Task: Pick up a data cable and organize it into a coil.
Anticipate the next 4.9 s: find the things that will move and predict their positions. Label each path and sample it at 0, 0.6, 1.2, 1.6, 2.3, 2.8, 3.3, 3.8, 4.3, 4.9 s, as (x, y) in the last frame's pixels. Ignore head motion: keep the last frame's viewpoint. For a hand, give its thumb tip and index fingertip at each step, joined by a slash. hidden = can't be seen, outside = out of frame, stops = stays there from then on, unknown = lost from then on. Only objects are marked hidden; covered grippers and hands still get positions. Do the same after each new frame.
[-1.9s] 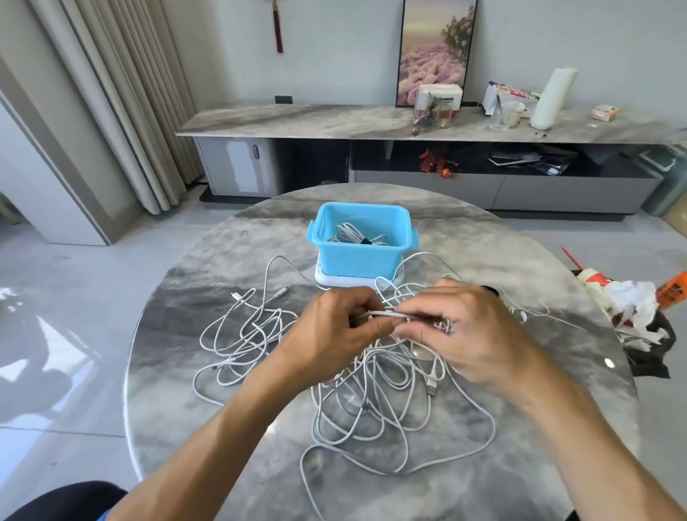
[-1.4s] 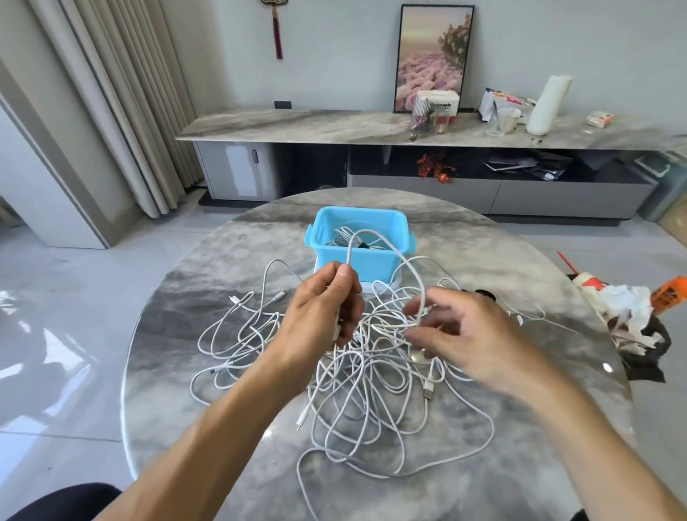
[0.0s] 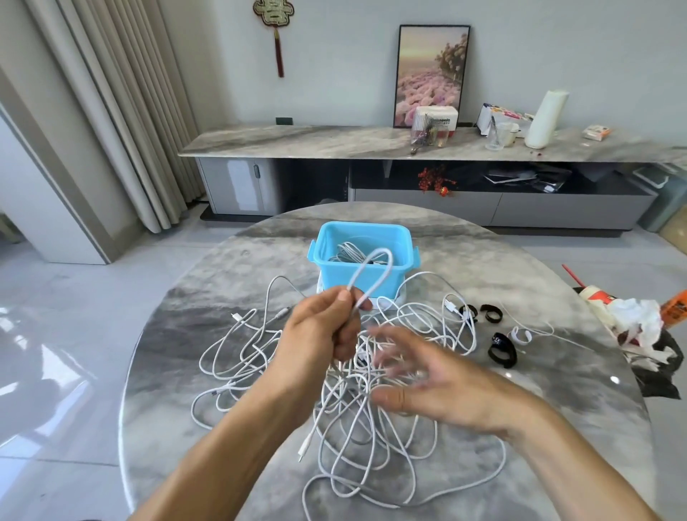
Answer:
white data cable: (352, 306) (419, 320) (394, 333) (400, 331) (435, 366) (455, 361) (335, 288) (420, 320) (428, 335) (416, 326)
left hand: (350, 295)/(367, 315) (405, 327)/(389, 361) (390, 318)/(390, 356) (399, 324)/(387, 369) (439, 356)/(441, 388) (450, 355)/(452, 392) (326, 269)/(342, 291) (405, 326)/(398, 360) (417, 332)/(419, 377) (420, 329)/(412, 371)
right hand: (367, 405)/(359, 364) (465, 309)/(435, 306) (413, 316)/(409, 316) (434, 293)/(412, 313) (447, 275)/(437, 317) (468, 272)/(475, 322) (378, 388)/(396, 405) (460, 294)/(453, 324) (454, 288)/(442, 307) (449, 290)/(438, 301)

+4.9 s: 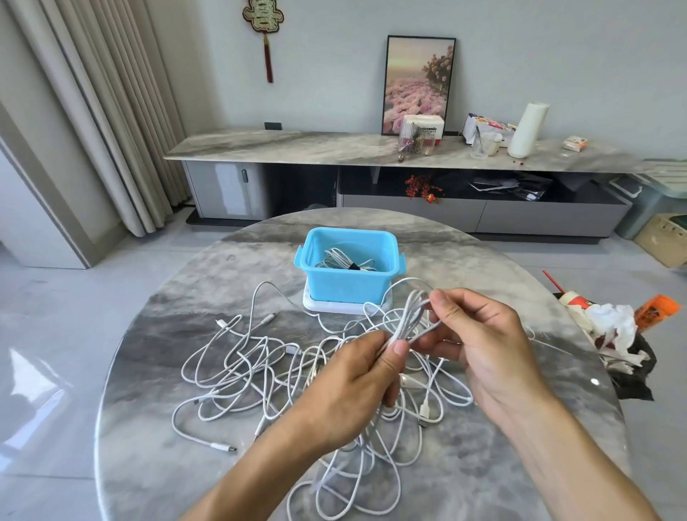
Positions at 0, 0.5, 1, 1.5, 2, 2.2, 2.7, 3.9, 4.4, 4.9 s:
white data cable: (399, 333) (402, 344) (439, 381) (459, 374) (422, 344) (418, 350) (423, 395) (348, 296) (403, 337) (404, 349)
left hand: (403, 336)/(396, 378) (411, 351)/(402, 397) (437, 365)/(437, 407) (463, 387)/(449, 411) (407, 340)/(413, 380) (407, 343)/(417, 385) (429, 380)/(440, 416) (350, 294)/(348, 330) (424, 357)/(404, 382) (418, 361)/(403, 391)
right hand: (431, 298)/(421, 309) (431, 281)/(405, 287) (443, 286)/(455, 324) (485, 281)/(485, 323) (446, 277)/(414, 282) (420, 296)/(407, 287) (428, 292)/(437, 329) (421, 344)/(417, 333) (438, 305)/(441, 287) (426, 312)/(434, 293)

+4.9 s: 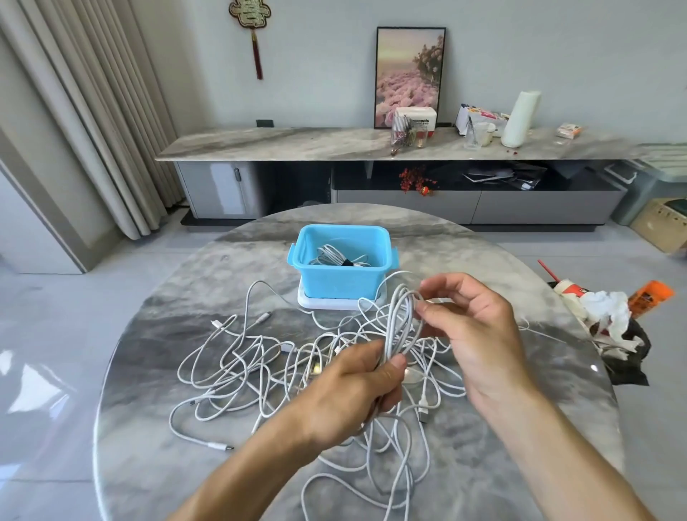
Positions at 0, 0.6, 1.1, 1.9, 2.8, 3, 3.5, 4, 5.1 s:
white data cable: (393, 344) (400, 356) (416, 356) (423, 386) (432, 362) (437, 354) (316, 282) (332, 284) (393, 331)
left hand: (406, 356)/(392, 386) (413, 364)/(409, 391) (432, 361)/(419, 387) (430, 367)/(428, 405) (427, 352)/(426, 398) (441, 359)/(436, 393) (308, 253)/(322, 283) (337, 288)/(336, 315) (414, 349)/(384, 376)
right hand: (415, 306)/(421, 287) (411, 290)/(397, 290) (433, 274)/(426, 276) (467, 254)/(464, 312) (458, 263)/(454, 328) (461, 253)/(437, 323) (316, 375)/(317, 389) (447, 275)/(445, 303) (449, 278)/(432, 295)

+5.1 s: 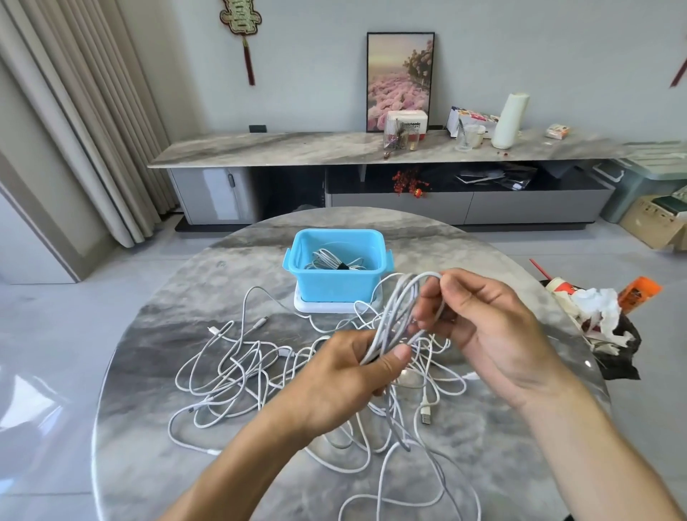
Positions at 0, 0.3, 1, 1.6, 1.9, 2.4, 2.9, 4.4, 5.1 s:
white data cable: (389, 333) (392, 331) (414, 352) (425, 364) (404, 340) (416, 353) (394, 340) (420, 361) (419, 338)
left hand: (409, 350)/(381, 378) (406, 330)/(395, 385) (413, 346)/(405, 397) (429, 351)/(409, 390) (406, 331)/(406, 375) (408, 335)/(428, 380) (388, 323)/(401, 372) (418, 340)/(429, 383) (422, 343)/(405, 383)
right hand: (442, 280)/(425, 297) (434, 284)/(426, 293) (426, 276)/(394, 280) (440, 272)/(430, 297) (460, 260)/(388, 261) (416, 279)/(398, 279) (408, 307)/(380, 298) (423, 268)/(407, 268) (458, 252)/(428, 285)

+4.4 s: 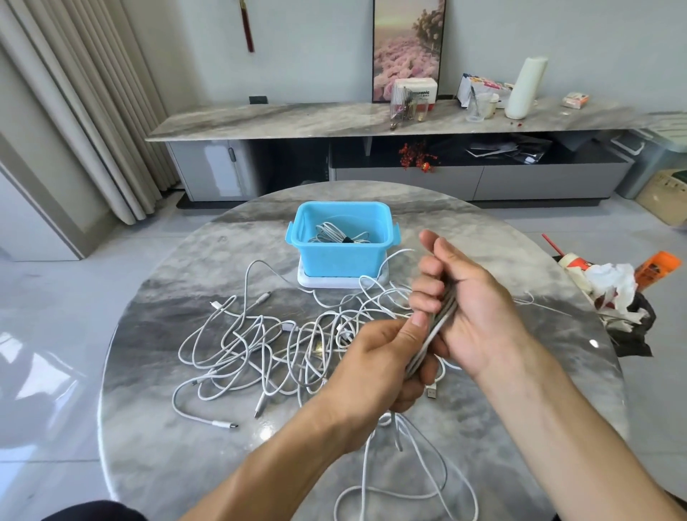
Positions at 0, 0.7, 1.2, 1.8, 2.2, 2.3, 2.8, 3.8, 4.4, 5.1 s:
white data cable: (429, 333) (429, 309) (263, 246) (384, 290) (388, 298) (384, 298) (271, 231) (369, 287) (374, 297) (409, 327)
left hand: (428, 311)/(439, 356) (432, 314)/(413, 356) (243, 210)/(271, 247) (386, 302)/(358, 326) (399, 326)/(375, 341) (392, 320)/(365, 336) (288, 228)/(291, 268) (382, 293)/(374, 327) (386, 316)/(376, 348) (425, 336)/(437, 346)
right hand: (433, 236)/(417, 236) (473, 217)/(440, 252) (358, 374)/(386, 387) (418, 284)/(422, 292) (430, 286)/(423, 294) (437, 284)/(422, 287) (424, 285)/(410, 299) (385, 294)/(366, 281) (409, 272)/(406, 293) (426, 262)/(424, 237)

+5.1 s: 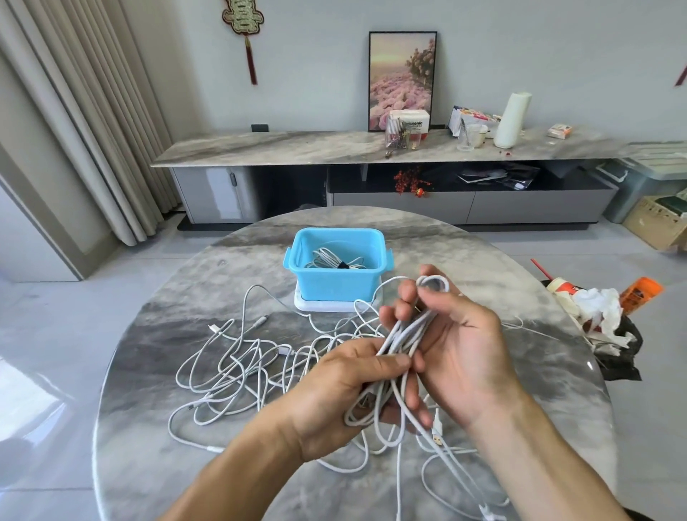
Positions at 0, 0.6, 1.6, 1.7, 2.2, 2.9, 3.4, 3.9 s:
white data cable: (397, 354) (407, 363) (287, 291) (303, 298) (374, 343) (380, 354) (413, 367) (411, 375)
left hand: (412, 363)/(423, 373) (411, 323)/(426, 381) (294, 261)/(295, 307) (325, 278)/(317, 322) (408, 377)/(407, 378) (406, 363)/(407, 380) (442, 378)/(415, 392) (434, 367)/(440, 390)
right hand: (413, 294)/(410, 270) (450, 256)/(435, 293) (361, 364)/(362, 371) (379, 344)/(377, 345) (395, 324)/(399, 320) (355, 319)/(420, 276) (378, 307)/(415, 354) (413, 280)/(428, 339)

